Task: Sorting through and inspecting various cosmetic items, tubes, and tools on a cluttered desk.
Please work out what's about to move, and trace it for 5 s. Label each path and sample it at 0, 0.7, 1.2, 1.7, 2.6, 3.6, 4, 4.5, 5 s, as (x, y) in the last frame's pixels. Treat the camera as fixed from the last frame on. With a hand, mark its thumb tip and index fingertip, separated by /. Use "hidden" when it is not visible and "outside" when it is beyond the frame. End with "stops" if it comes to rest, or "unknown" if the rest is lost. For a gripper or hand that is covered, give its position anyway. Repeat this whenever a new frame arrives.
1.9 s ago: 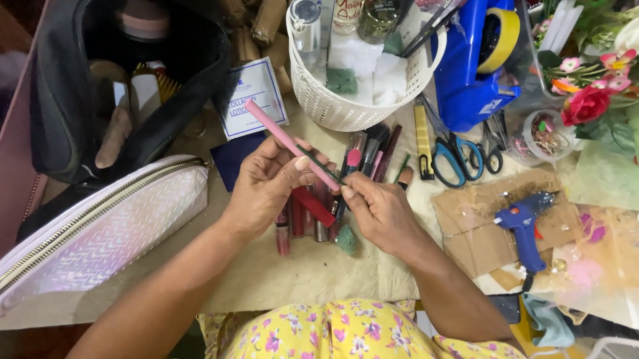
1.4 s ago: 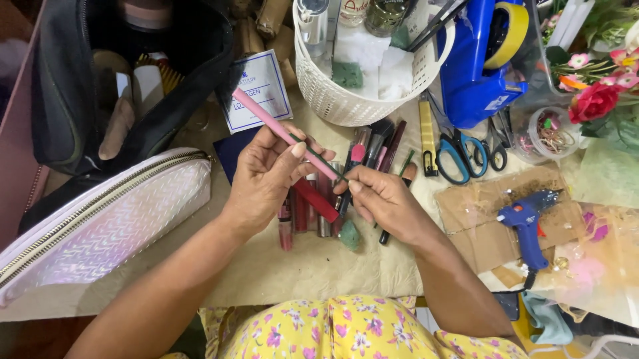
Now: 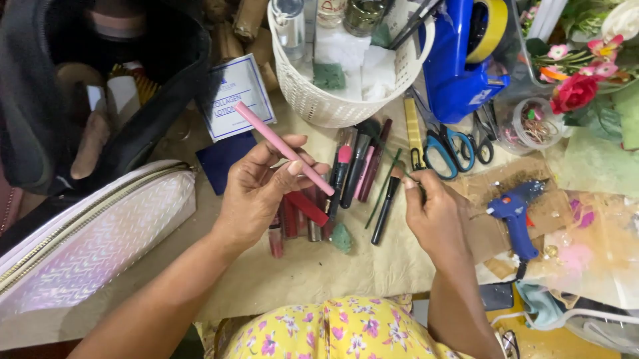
pink cosmetic pen: (285, 149) (311, 167) (310, 177) (312, 188) (314, 189) (306, 173) (306, 169) (304, 166) (301, 163)
thin green floral stem: (407, 176) (382, 186) (382, 186) (382, 186) (382, 186) (382, 186) (382, 186) (382, 178) (334, 205)
blue hot glue gun: (514, 211) (514, 210) (529, 207) (458, 254) (376, 236) (535, 198) (525, 198) (512, 211) (512, 211)
left hand: (301, 163)/(305, 136) (315, 181)/(318, 151) (303, 168)/(316, 167) (309, 172)/(320, 169) (313, 174)/(318, 175) (299, 161)/(304, 158) (298, 158)/(305, 154) (298, 155)/(302, 148) (293, 157)/(300, 149)
right hand: (409, 183)/(407, 181) (516, 230)/(543, 220) (528, 243)/(544, 224) (463, 278)/(455, 248) (398, 255)/(404, 236) (529, 216)/(553, 213) (483, 195)/(488, 187) (387, 189)/(395, 188) (356, 220)/(359, 222)

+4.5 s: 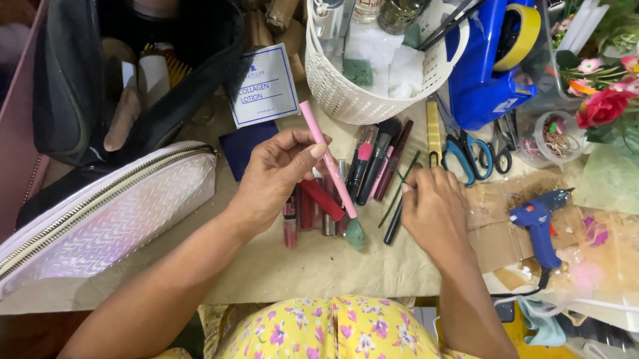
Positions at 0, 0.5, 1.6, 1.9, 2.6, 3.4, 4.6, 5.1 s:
pink cosmetic pen: (329, 160) (327, 155) (327, 155) (329, 157) (328, 154) (322, 153) (321, 145) (324, 144)
thin green floral stem: (403, 178) (360, 199) (355, 197) (356, 199) (360, 194) (352, 193) (350, 202) (353, 202)
left hand: (325, 148)/(328, 141) (320, 148)/(327, 142) (322, 146)/(327, 137) (327, 148)/(330, 140) (352, 194)/(353, 165) (354, 184)/(358, 163) (349, 182)/(354, 186) (350, 182)/(351, 193)
right hand: (403, 191)/(412, 190) (374, 218)/(376, 220) (367, 207)/(363, 209) (367, 209)/(356, 201) (364, 202)/(360, 213) (353, 203)/(353, 201) (544, 84)/(534, 87) (520, 71)/(521, 92)

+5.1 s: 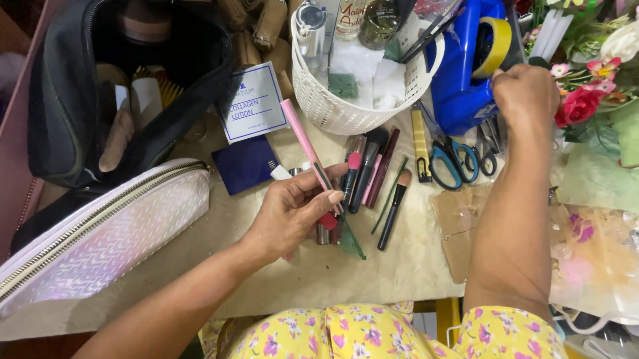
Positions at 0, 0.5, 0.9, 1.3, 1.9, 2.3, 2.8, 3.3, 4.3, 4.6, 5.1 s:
pink cosmetic pen: (312, 157) (312, 157) (313, 157) (314, 156) (316, 156) (318, 156) (325, 158) (328, 159) (326, 156) (325, 153) (330, 158)
thin green floral stem: (339, 211) (340, 210) (340, 210) (339, 211) (337, 213) (337, 212) (338, 217) (338, 219) (333, 217) (328, 216) (324, 227)
strip of clear tape: hidden (505, 98) (495, 104) (492, 105) (498, 107) (493, 106) (491, 107) (492, 108) (481, 116) (472, 143) (336, 187)
left hand: (338, 192)/(340, 202) (339, 191)/(342, 199) (338, 192)/(341, 200) (339, 196)/(351, 180) (337, 197)/(352, 176) (338, 196)/(351, 170) (340, 202)/(338, 207) (338, 200)/(350, 202) (337, 200)/(346, 194) (333, 196)/(348, 169) (335, 196)/(347, 186)
right hand: (496, 79)/(499, 98) (513, 102)/(508, 115) (491, 108)/(488, 120) (489, 108)/(486, 125) (498, 113)/(498, 119) (488, 109)/(487, 123) (489, 109)/(486, 127) (489, 110)/(480, 125) (480, 120)/(480, 134) (480, 131)/(471, 149) (343, 181)/(373, 193)

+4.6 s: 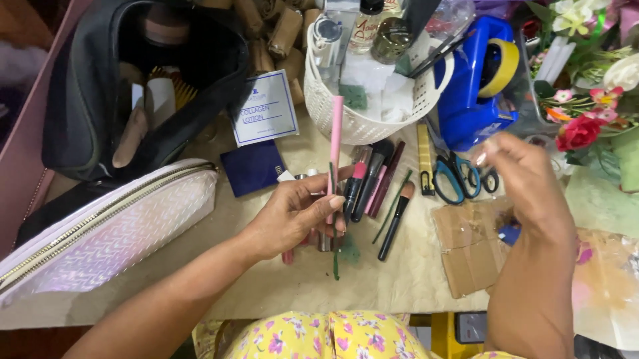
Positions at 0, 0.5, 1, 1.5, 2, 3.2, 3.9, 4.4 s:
pink cosmetic pen: (334, 160) (339, 164) (342, 167) (346, 172) (362, 187) (362, 191) (363, 201) (358, 194)
thin green floral stem: (333, 221) (329, 232) (326, 224) (326, 221) (332, 241) (333, 247) (335, 255) (333, 249)
strip of clear tape: (477, 158) (344, 193) (337, 188) (338, 188) (357, 200) (353, 206) (355, 215) (351, 207)
left hand: (340, 201)/(356, 176) (342, 201)/(354, 192) (337, 201)/(346, 182) (337, 202)/(343, 193) (346, 224)/(356, 223) (344, 231)/(356, 243) (345, 239)/(358, 254) (342, 228)/(361, 244)
right hand: (486, 146)/(477, 163) (352, 188)/(380, 200) (345, 183)/(372, 200) (343, 183)/(375, 199) (363, 196)/(366, 207) (356, 209)/(337, 203) (364, 207)/(352, 209) (356, 195)/(348, 199)

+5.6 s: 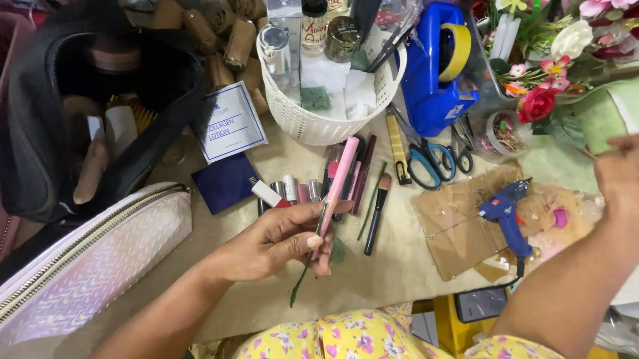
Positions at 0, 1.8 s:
pink cosmetic pen: (334, 194) (168, 115)
thin green floral stem: (310, 254) (205, 231)
left hand: (318, 240)/(347, 205) (192, 198)/(218, 136)
right hand: (609, 161)/(607, 142) (343, 184)/(334, 178)

